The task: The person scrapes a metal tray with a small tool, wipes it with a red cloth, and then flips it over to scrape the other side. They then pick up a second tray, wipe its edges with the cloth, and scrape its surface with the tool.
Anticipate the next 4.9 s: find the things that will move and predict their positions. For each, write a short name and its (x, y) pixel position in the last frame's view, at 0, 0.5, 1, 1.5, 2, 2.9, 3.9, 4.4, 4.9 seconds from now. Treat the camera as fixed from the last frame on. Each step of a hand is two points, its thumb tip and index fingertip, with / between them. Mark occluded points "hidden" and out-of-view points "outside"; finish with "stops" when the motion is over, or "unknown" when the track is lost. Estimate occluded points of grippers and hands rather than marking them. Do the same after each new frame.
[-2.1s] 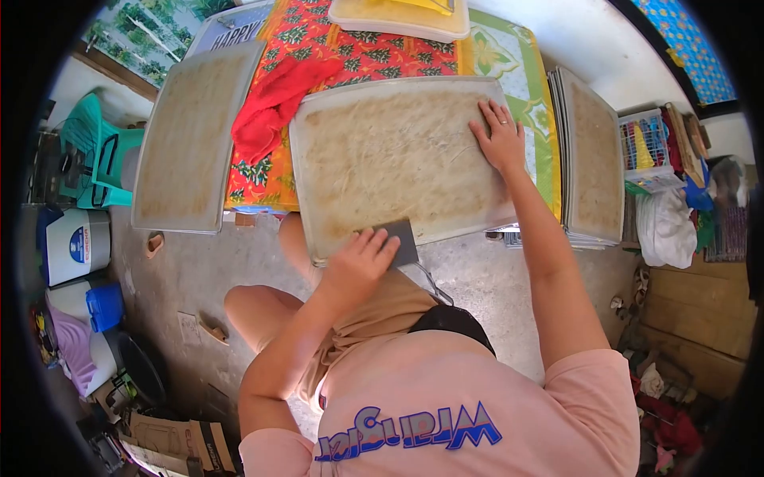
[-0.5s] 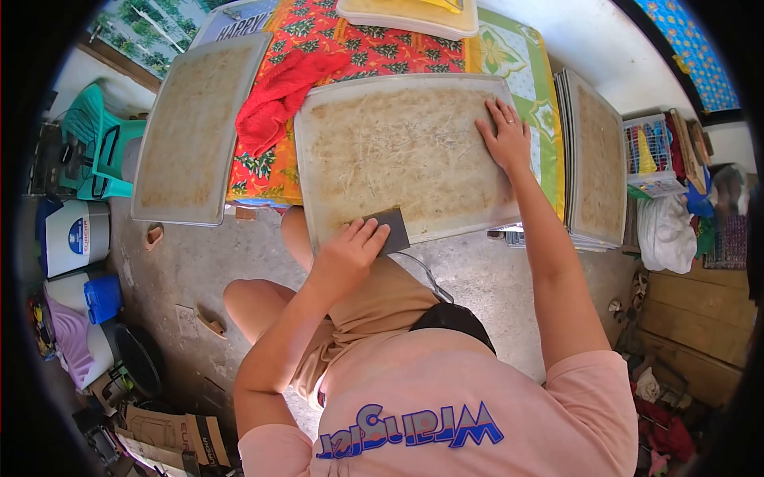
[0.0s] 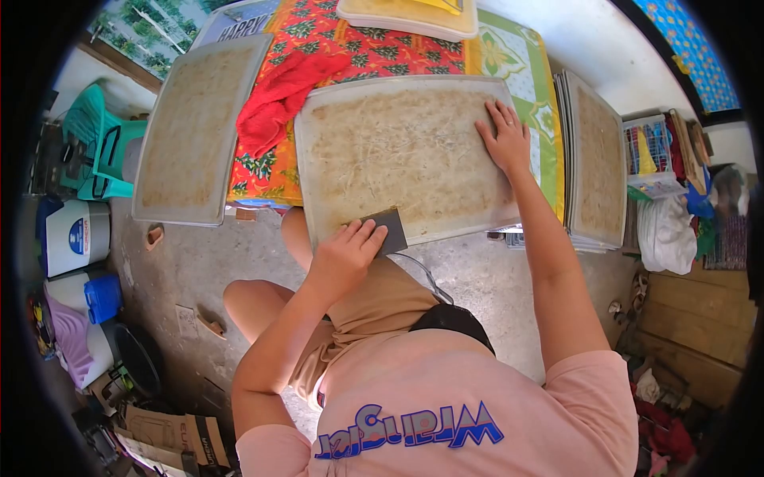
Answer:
dark flat metal scraper: (376, 234) (374, 234) (378, 236) (389, 239) (392, 245) (393, 238) (397, 233) (406, 245) (406, 235)
left hand: (365, 254)/(382, 232) (362, 256)/(381, 233) (366, 253)/(383, 232) (373, 254)/(390, 233) (373, 253)/(391, 235) (376, 252)/(392, 231) (388, 252)/(403, 233) (394, 256)/(410, 237) (394, 252)/(410, 232)

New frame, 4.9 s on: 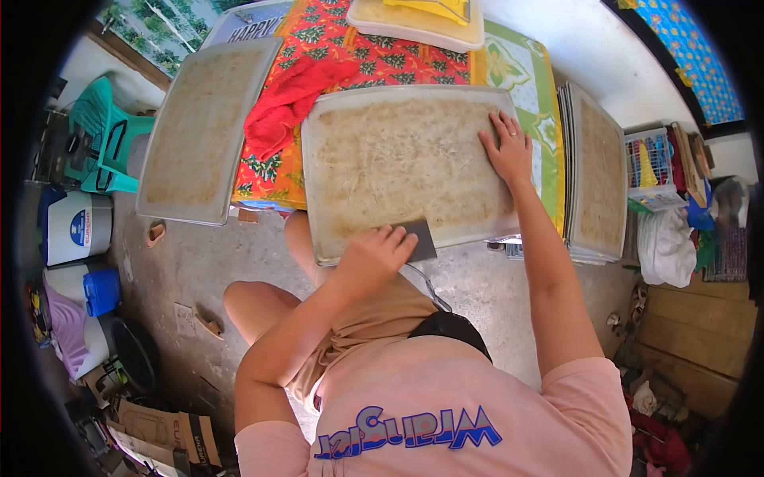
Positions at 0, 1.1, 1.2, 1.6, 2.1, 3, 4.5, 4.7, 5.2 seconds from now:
dark flat metal scraper: (407, 242) (379, 227) (390, 251) (400, 257) (367, 235) (354, 238) stops
left hand: (395, 258)/(412, 239) (364, 243)/(382, 223) (369, 260)/(391, 242) (382, 263)/(400, 247) (359, 259)/(373, 236) (340, 258)/(351, 233) stops

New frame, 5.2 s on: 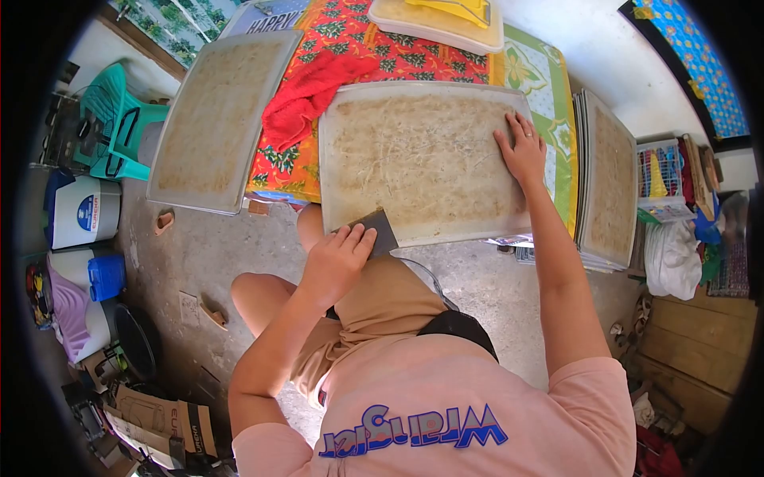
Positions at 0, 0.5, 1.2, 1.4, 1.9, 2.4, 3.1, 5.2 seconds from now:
dark flat metal scraper: (370, 235) (370, 234) (367, 229) (364, 229) (366, 229) (379, 219) (374, 189) (375, 184)
left hand: (354, 251)/(365, 227) (352, 251)/(366, 227) (353, 251)/(364, 228) (353, 251)/(363, 226) (351, 249)/(362, 223) (361, 236)/(371, 210) (359, 208)/(370, 187) (354, 199)/(368, 178)

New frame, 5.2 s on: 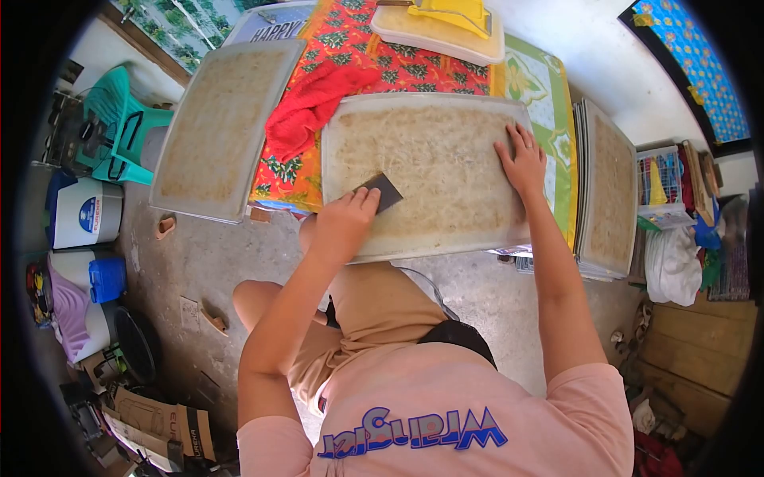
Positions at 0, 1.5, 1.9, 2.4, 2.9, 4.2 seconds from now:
dark flat metal scraper: (377, 196) (396, 187) (392, 178) (366, 162) (334, 205) (411, 184)
left hand: (356, 211)/(370, 190) (375, 201)/(387, 179) (382, 197)/(388, 178) (356, 184)/(357, 165) (328, 202)/(331, 196) (331, 235)/(317, 218)

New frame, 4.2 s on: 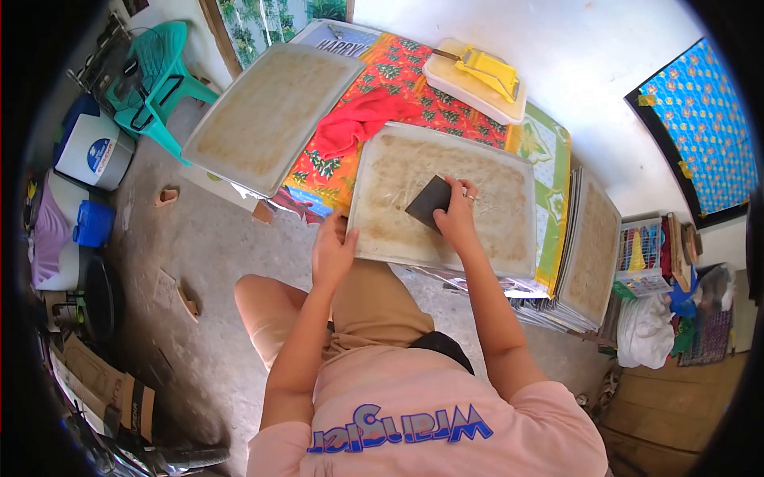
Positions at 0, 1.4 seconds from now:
dark flat metal scraper: (431, 204) (439, 147)
stained metal baking tray: (444, 199) (442, 217)
left hand: (353, 231)/(343, 214) (372, 266)/(364, 250)
right hand: (444, 211)/(447, 173) (420, 156)/(441, 128)

